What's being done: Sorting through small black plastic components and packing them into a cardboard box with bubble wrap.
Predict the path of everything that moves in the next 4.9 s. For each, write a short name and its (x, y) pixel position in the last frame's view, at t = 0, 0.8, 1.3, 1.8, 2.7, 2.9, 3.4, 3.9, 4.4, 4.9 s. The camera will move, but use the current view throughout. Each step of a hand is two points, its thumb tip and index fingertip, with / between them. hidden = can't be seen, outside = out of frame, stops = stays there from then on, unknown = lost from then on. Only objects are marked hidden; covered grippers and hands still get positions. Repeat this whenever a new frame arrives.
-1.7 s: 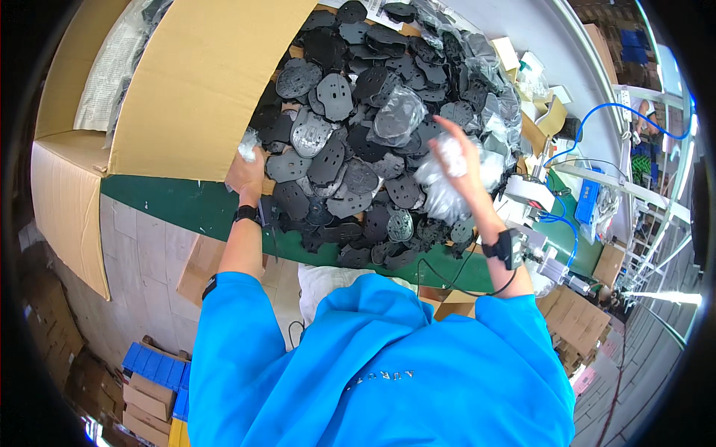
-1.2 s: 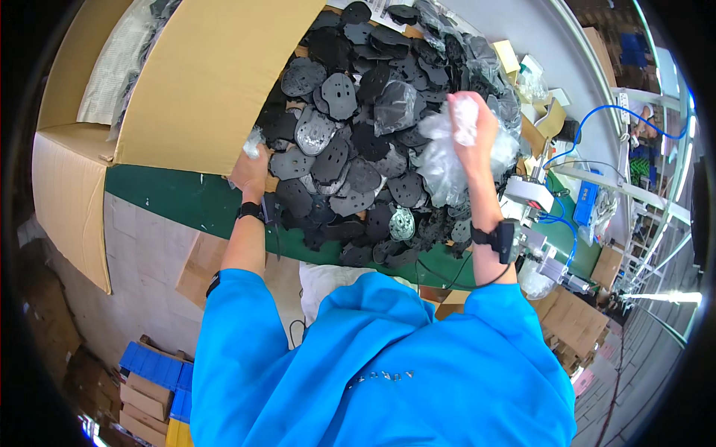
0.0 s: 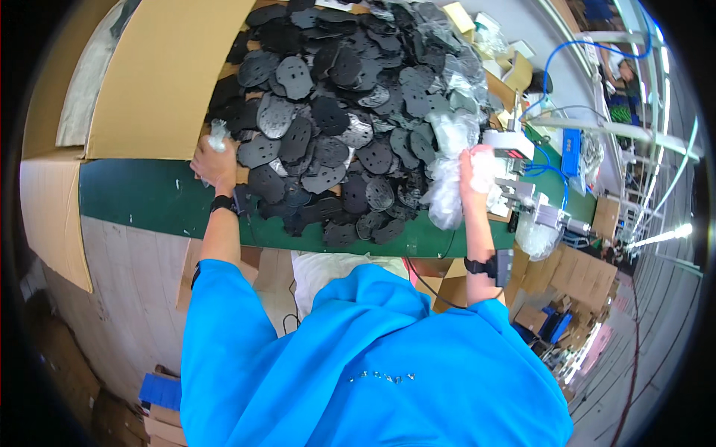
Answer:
crumpled wad of clear plastic bags: (217, 137) (340, 232) (425, 227) (415, 237) (428, 202) (425, 213) (414, 212) (397, 230) (401, 217) (355, 233)
loose bunch of clear plastic bags: (456, 173) (450, 226) hidden hidden hidden hidden hidden hidden hidden hidden
left hand: (223, 138)/(209, 138) (347, 235)/(347, 181) (412, 216)/(415, 202) (434, 230)/(423, 205) (410, 181)/(421, 172) (412, 194)/(422, 185) (423, 211)/(421, 198) (399, 207)/(413, 203) (393, 194)/(411, 192) (337, 220)/(353, 209)
right hand: (462, 154)/(469, 149) (460, 213)/(454, 196) (448, 221)/(454, 206) (421, 231)/(435, 211) (420, 245)/(465, 217) (440, 232)/(466, 204) (425, 226)/(433, 202) (416, 238)/(426, 212) (475, 214)/(469, 197) (468, 95)/(478, 86)

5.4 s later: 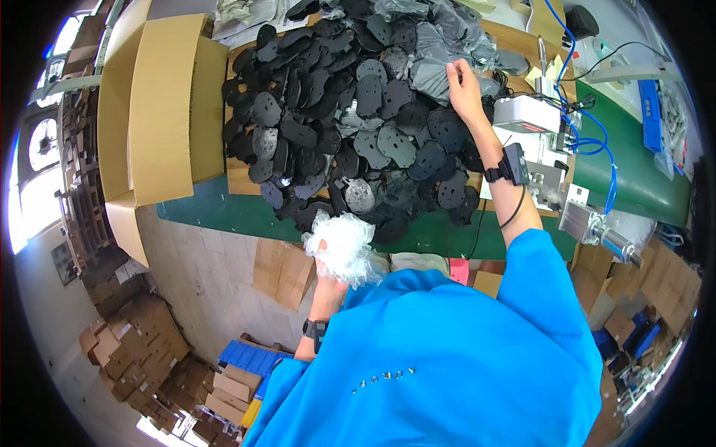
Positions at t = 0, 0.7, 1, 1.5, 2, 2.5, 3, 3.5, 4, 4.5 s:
crumpled wad of clear plastic bags: (342, 247) (334, 248) (328, 254) (327, 247) (333, 240) (334, 241) (339, 243) (335, 242) (334, 245) hidden
small bunch of clear plastic bags: (433, 77) (411, 82) (452, 97) (453, 95) (451, 90) (402, 121) (439, 84) (429, 87) (443, 77) (436, 86)
left hand: (319, 237)/(338, 223) (316, 241)/(333, 226) (302, 249)/(320, 232) (301, 244)/(319, 227) (311, 233)/(327, 219) (310, 236)/(329, 219) (314, 238)/(333, 222) (309, 238)/(327, 222) (308, 241)/(326, 224) unknown
right hand: (449, 65)/(450, 69) (442, 55)/(432, 62) (446, 72)/(457, 69) (449, 68)/(456, 68) (472, 62)/(470, 67) (406, 139)/(402, 119) (443, 55)/(446, 65) (419, 63)/(433, 68) (460, 43)/(467, 50) (420, 61)/(423, 56)

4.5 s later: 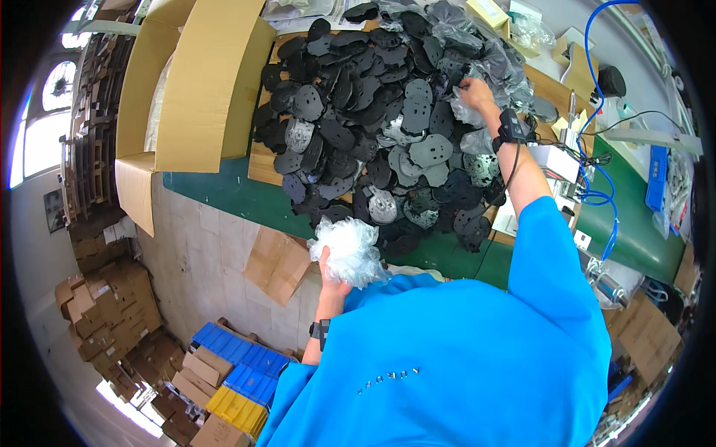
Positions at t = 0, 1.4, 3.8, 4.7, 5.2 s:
small bunch of clear plastic bags: (469, 117) (445, 138) (486, 102) (443, 141) (496, 112)
right hand: (460, 91)/(462, 86) (441, 113)/(433, 104) (491, 76)/(492, 78) (433, 111)/(444, 104) (499, 82)/(514, 85)

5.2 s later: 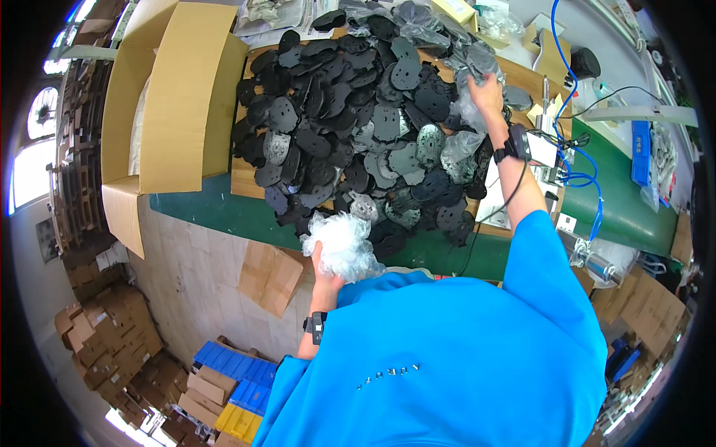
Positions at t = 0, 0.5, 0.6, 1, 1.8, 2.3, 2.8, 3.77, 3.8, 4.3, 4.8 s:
small bunch of clear plastic bags: (471, 106) (469, 109) (465, 111) (465, 97) (430, 103) (403, 131) (406, 151) (472, 113) (473, 112) (470, 116) (461, 166)
right hand: (472, 76)/(488, 78) (476, 87)/(481, 90) (477, 86)/(480, 90) (467, 74)/(468, 69) (426, 73)/(433, 73) (412, 113)/(416, 109) (408, 140)/(399, 117) (481, 92)/(492, 96) (480, 92)/(491, 95) (487, 95)/(490, 95) (468, 149)/(477, 137)

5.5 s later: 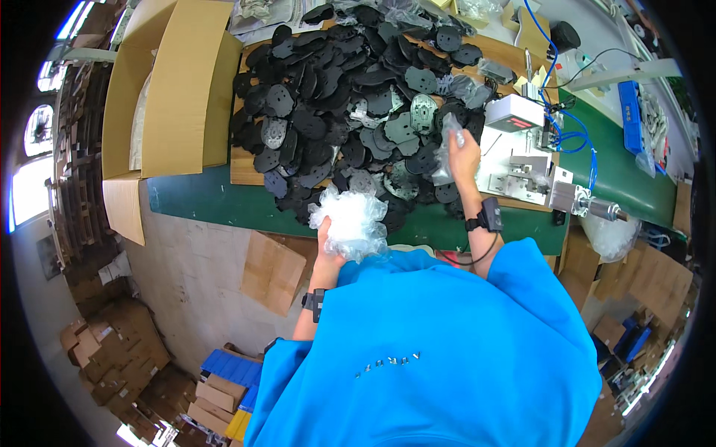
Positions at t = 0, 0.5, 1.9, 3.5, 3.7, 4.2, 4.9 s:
crumpled wad of clear plastic bags: (351, 222) (381, 201) (351, 198) (333, 212) (322, 215) (292, 219) (280, 240)
clear plastic bag: (465, 89) (465, 89) (452, 85) (386, 173) (393, 167) (364, 137) (360, 130)
left hand: (327, 213)/(345, 202) (358, 197)/(375, 189) (333, 207)/(342, 194) (320, 245)/(310, 212) (309, 239)/(306, 211) (269, 214)/(287, 202) (282, 240)/(253, 221)
right hand: (450, 135)/(458, 132) (397, 170)/(387, 168) (461, 79)/(471, 71) (405, 169)/(414, 153) (408, 159)/(414, 151) (382, 135)/(377, 121) (368, 120)/(369, 115)

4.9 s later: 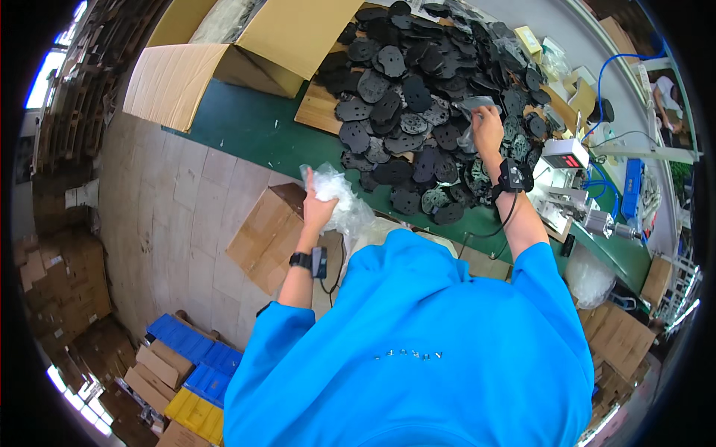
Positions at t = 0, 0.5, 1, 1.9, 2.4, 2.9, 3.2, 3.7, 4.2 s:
crumpled wad of clear plastic bags: (336, 198) (342, 188) (292, 152) (341, 187) (330, 262) (286, 283) (290, 292) (284, 295) (283, 285)
clear plastic bag: (472, 118) (510, 131) (449, 226) (424, 290) hidden hidden hidden hidden hidden
small clear plastic bag: hidden hidden (345, 187) (339, 212) hidden hidden hidden hidden hidden
left hand: (338, 198)/(311, 168) (346, 182)/(333, 167) (283, 141)/(298, 138) (349, 183)/(339, 173) (320, 255)/(324, 241) (284, 281)/(286, 269) (288, 294)/(289, 281) (277, 287)/(287, 277) (269, 285)/(278, 276)
right hand: (477, 114)/(478, 110) (534, 131)/(533, 129) (480, 230)/(472, 223) (451, 293)/(444, 285) (363, 269)/(365, 258) (296, 293)/(294, 283) (298, 290)/(292, 282) (287, 290)/(274, 275) (294, 238)/(290, 238)

